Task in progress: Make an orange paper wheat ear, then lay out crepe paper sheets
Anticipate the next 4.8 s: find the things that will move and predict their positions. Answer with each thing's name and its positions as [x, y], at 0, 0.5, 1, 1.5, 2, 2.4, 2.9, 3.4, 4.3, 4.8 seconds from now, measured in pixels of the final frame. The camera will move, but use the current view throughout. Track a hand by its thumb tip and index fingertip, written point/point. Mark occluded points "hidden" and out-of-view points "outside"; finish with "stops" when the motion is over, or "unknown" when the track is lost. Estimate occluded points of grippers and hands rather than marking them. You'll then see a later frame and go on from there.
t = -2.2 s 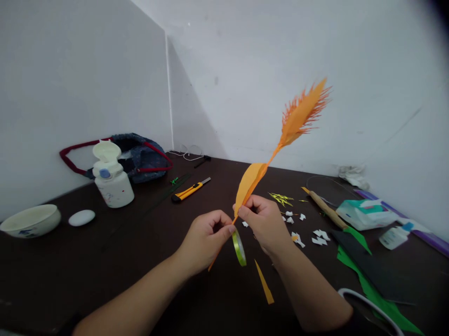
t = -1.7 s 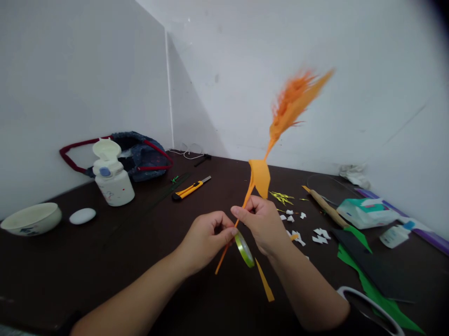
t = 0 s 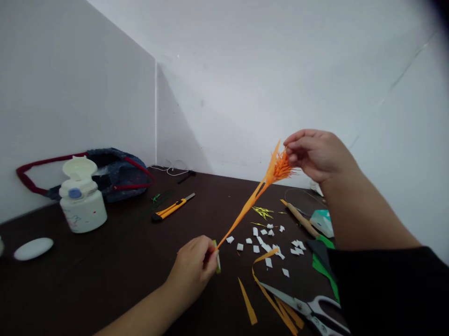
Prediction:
orange paper wheat ear: [253, 199] [212, 204] [228, 215] [230, 220] [219, 222] [208, 226] [227, 232] [222, 230] [219, 230] [215, 189]
yellow-green tape roll: [217, 258] [226, 257] [245, 298] [243, 294] [240, 294] [251, 305] [202, 306] stops
white-handled scissors: [307, 310] [307, 310] [307, 310] [307, 310] [307, 310] [307, 310] [312, 316] [319, 292] [227, 275] [239, 259]
left hand: [213, 251]/[211, 258] [215, 238]/[211, 250] [235, 278]/[229, 290] [233, 278]/[228, 293] [225, 275]/[222, 290] [209, 280]/[205, 296] [193, 296]/[190, 310] [181, 286]/[176, 298] [170, 277]/[165, 287] [190, 249]/[187, 261]
right hand: [293, 145]/[290, 145] [258, 213]/[255, 211] [216, 218]/[227, 211] [240, 175]/[240, 175] [242, 313]/[234, 287] [256, 322]/[240, 298] [331, 327]/[315, 311] [346, 315]/[332, 300] [239, 294]/[246, 268] [248, 264]/[250, 254]

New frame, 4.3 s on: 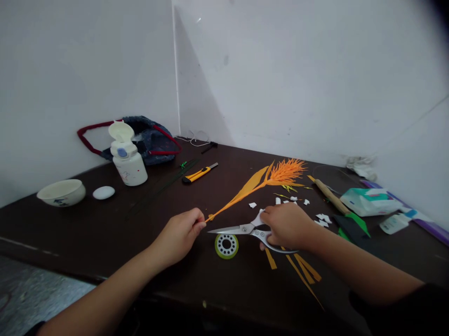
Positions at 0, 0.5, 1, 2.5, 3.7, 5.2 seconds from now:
orange paper wheat ear: [246, 192] [245, 151] [285, 154] [280, 154] [250, 171] [227, 167]
white-handled scissors: [253, 229] [262, 219] [283, 224] stops
left hand: [203, 223]/[200, 229] [221, 203]/[219, 212] [254, 202]/[251, 210] [247, 211]/[249, 218] [241, 198]/[240, 207] [226, 169]/[227, 166]
right hand: [262, 245]/[268, 227] [269, 225]/[271, 217] [261, 180]/[258, 185] [253, 186]/[264, 196] [250, 196]/[246, 200] [246, 206]/[241, 208]

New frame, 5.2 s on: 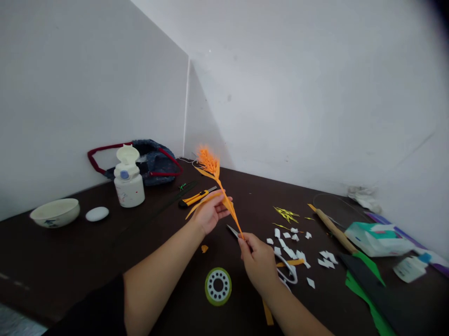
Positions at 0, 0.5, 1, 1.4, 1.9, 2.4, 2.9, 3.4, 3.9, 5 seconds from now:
orange paper wheat ear: [224, 194] [211, 202] [204, 202] [196, 203] [210, 202] [259, 186] [223, 205] [233, 207] [258, 200] outside
left hand: [223, 196]/[226, 193] [198, 185]/[204, 183] [160, 172]/[191, 165] [130, 161]/[170, 154] [151, 156]/[164, 164] [200, 179]/[204, 182] [205, 186]/[206, 177] [194, 180]/[196, 175] [148, 174]/[168, 170] [233, 220]/[231, 218]
right hand: [243, 239]/[238, 240] [237, 245]/[231, 246] [235, 248]/[232, 243] [237, 247]/[232, 254] [261, 239]/[256, 244] [287, 237]/[283, 234] [274, 247]/[269, 245] [285, 246]/[281, 243] [306, 243]/[303, 238] outside

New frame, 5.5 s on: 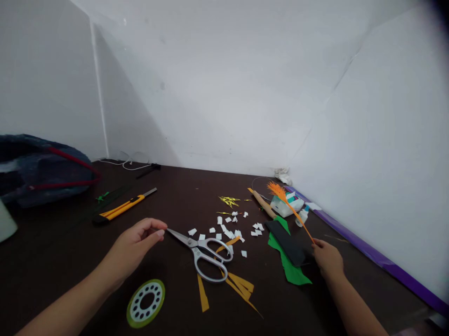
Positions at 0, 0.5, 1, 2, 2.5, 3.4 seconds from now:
orange paper wheat ear: [293, 211] [294, 213] [297, 216] [290, 208] [227, 181] [215, 186]
left hand: [165, 230]/[166, 228] [168, 232]/[167, 231] [163, 226]/[163, 228] [154, 233]/[155, 237] [154, 234]/[155, 238] [156, 235]/[158, 239]
right hand: [315, 244]/[311, 241] [316, 243]/[313, 243] [292, 234]/[293, 243] [317, 237]/[320, 239] [254, 199]/[254, 204] [238, 195]/[239, 193]

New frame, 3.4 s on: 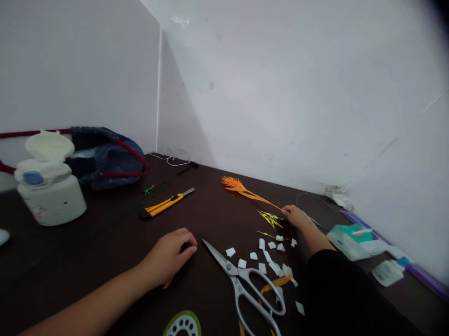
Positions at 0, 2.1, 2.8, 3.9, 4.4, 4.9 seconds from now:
orange paper wheat ear: [253, 195] [256, 204] stops
white-handled scissors: [243, 283] [242, 291] [322, 297] outside hidden hidden
right hand: [281, 211]/[281, 209] [256, 298]/[250, 291] [340, 328]/[329, 295] outside unknown

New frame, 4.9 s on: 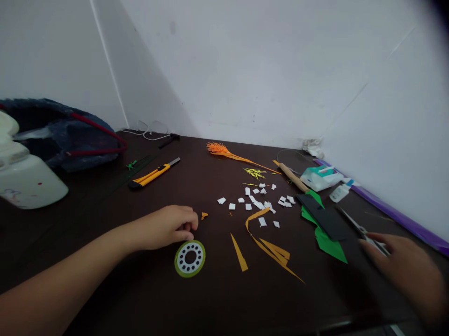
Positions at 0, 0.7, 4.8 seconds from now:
small orange paper scrap: [204, 216] [193, 210] hidden
left hand: [194, 236]/[193, 235] [190, 215]/[194, 212] unknown

